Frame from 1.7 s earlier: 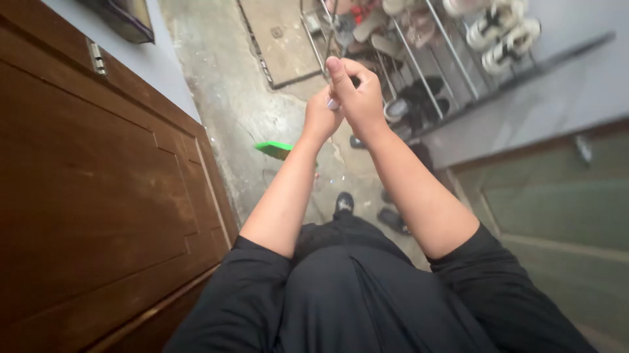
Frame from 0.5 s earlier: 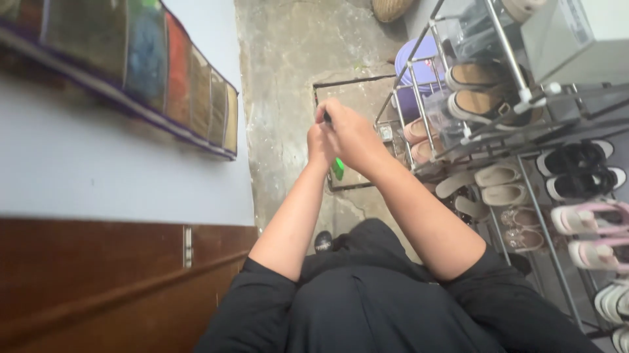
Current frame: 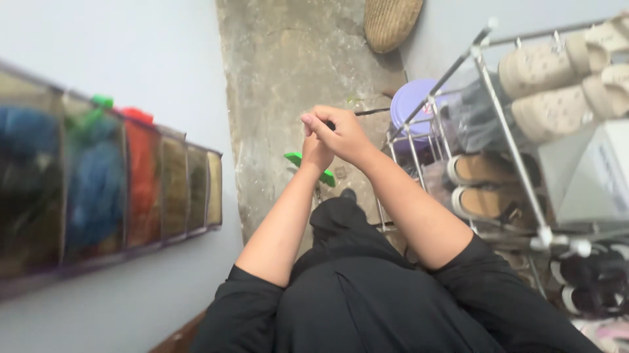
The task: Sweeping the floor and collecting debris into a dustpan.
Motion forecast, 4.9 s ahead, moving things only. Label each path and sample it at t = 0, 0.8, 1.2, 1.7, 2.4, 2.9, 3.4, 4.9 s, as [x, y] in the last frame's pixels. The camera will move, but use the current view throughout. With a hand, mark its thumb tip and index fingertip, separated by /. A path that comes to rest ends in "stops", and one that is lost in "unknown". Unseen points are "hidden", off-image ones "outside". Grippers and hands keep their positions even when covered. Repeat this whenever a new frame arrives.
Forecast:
green broom with pale blue handle: [298, 162] [336, 15] outside outside outside outside outside outside
left hand: [343, 120]/[345, 123] [363, 45]/[361, 47] outside outside outside outside outside outside
right hand: [306, 118]/[311, 129] outside/[353, 4] outside outside outside outside outside outside

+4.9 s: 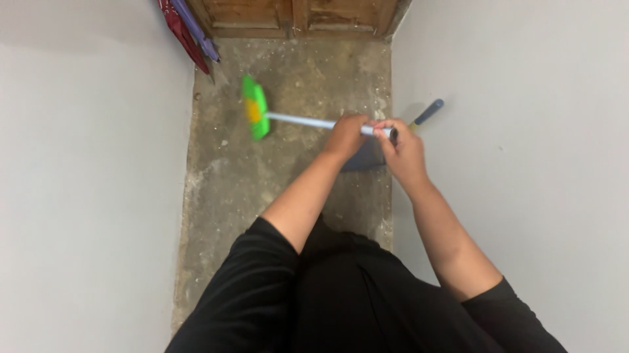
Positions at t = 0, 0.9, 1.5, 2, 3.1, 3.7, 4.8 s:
green broom with pale blue handle: [269, 116] [241, 43] outside outside [177, 78] [134, 91] [93, 332]
left hand: [369, 136]/[368, 130] [320, 29]/[318, 25] outside/[254, 8] outside [219, 46]/[223, 56] [176, 69]/[176, 71] [104, 261]/[112, 264]
right hand: [376, 132]/[380, 127] outside outside outside [207, 36]/[202, 32] [148, 71]/[140, 67] [64, 293]/[49, 296]

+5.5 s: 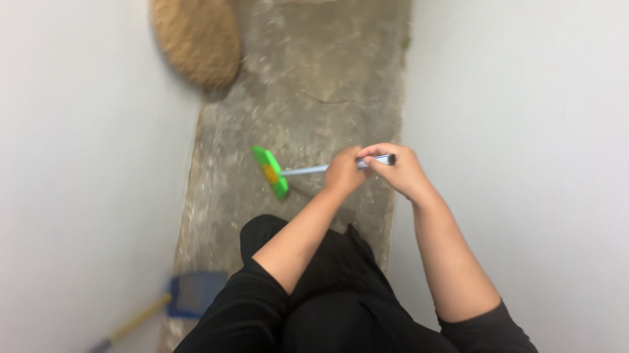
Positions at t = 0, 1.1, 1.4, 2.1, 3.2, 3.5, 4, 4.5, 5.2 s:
green broom with pale blue handle: [282, 174] [169, 295] [131, 329] outside outside outside outside outside [174, 263]
blue dustpan with yellow handle: [195, 295] [195, 295] [195, 295] [202, 288] [205, 313] [230, 348] outside [247, 327] [254, 248]
left hand: [373, 167]/[364, 157] [212, 238]/[204, 241] [155, 307]/[143, 308] outside outside outside outside outside [205, 307]/[196, 308]
right hand: [367, 159]/[362, 153] [170, 289]/[173, 276] outside/[117, 345] outside outside outside outside outside [243, 254]/[245, 255]

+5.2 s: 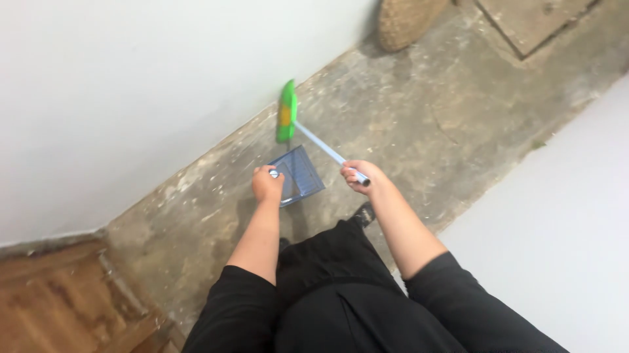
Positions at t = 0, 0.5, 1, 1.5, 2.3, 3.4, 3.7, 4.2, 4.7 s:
green broom with pale blue handle: [296, 123] [480, 113] [514, 101] outside outside outside outside outside [620, 56]
blue dustpan with yellow handle: [297, 176] [412, 130] [511, 65] outside outside outside outside outside outside
left hand: [281, 175]/[274, 169] [375, 127]/[369, 121] [451, 73]/[447, 66] [503, 11]/[496, 4] outside outside outside outside outside
right hand: [347, 163]/[347, 166] [475, 164]/[473, 162] [517, 146]/[515, 148] [538, 43]/[536, 45] outside outside outside outside [582, 27]/[581, 30]

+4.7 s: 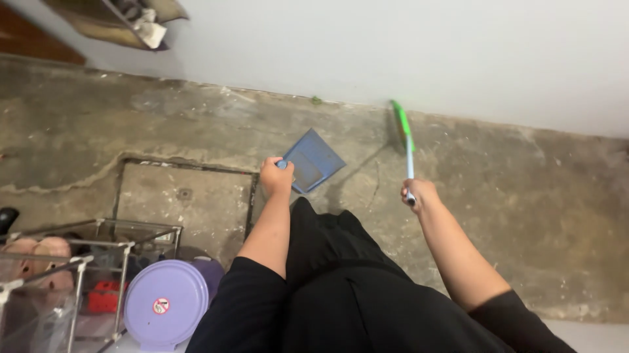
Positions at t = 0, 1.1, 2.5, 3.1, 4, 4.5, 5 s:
green broom with pale blue handle: [408, 135] [430, 130] [310, 164] [202, 101] outside [14, 117] outside
blue dustpan with yellow handle: [310, 161] [293, 178] [264, 166] [175, 170] [150, 174] [142, 177] [113, 184]
left hand: [289, 161]/[279, 157] [295, 165]/[286, 158] [209, 165]/[197, 160] [109, 179]/[95, 182] [76, 177]/[69, 189] [45, 182]/[40, 195] [38, 192]/[36, 206]
right hand: [405, 184]/[403, 182] [416, 196]/[422, 189] [296, 205]/[296, 209] [227, 151]/[229, 153] [76, 71]/[77, 75] [82, 98]/[78, 98] outside

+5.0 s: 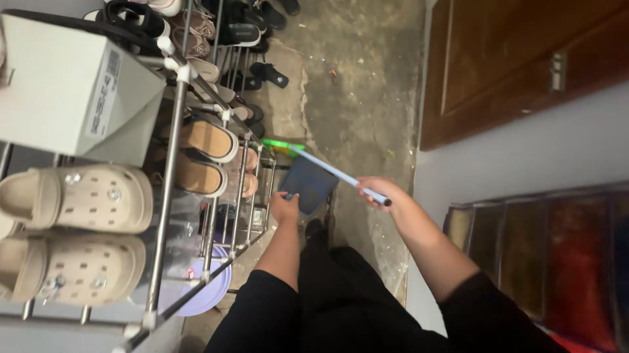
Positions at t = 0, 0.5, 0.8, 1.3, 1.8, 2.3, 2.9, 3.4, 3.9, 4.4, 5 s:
green broom with pale blue handle: [299, 151] [297, 96] [296, 83] [313, 87] [326, 68] outside outside outside outside outside outside
blue dustpan with yellow handle: [308, 182] [302, 170] [302, 172] [292, 170] [292, 170] [292, 170] [292, 170] [292, 170] hidden hidden hidden
left hand: [297, 194]/[284, 194] [292, 177]/[282, 175] [295, 177]/[274, 179] [346, 96]/[345, 89] [358, 70]/[354, 71] outside outside outside outside outside outside
right hand: [358, 186]/[352, 180] [336, 141]/[334, 137] [318, 110]/[312, 109] [360, 78]/[353, 93] [371, 39]/[368, 34] outside outside outside outside outside outside

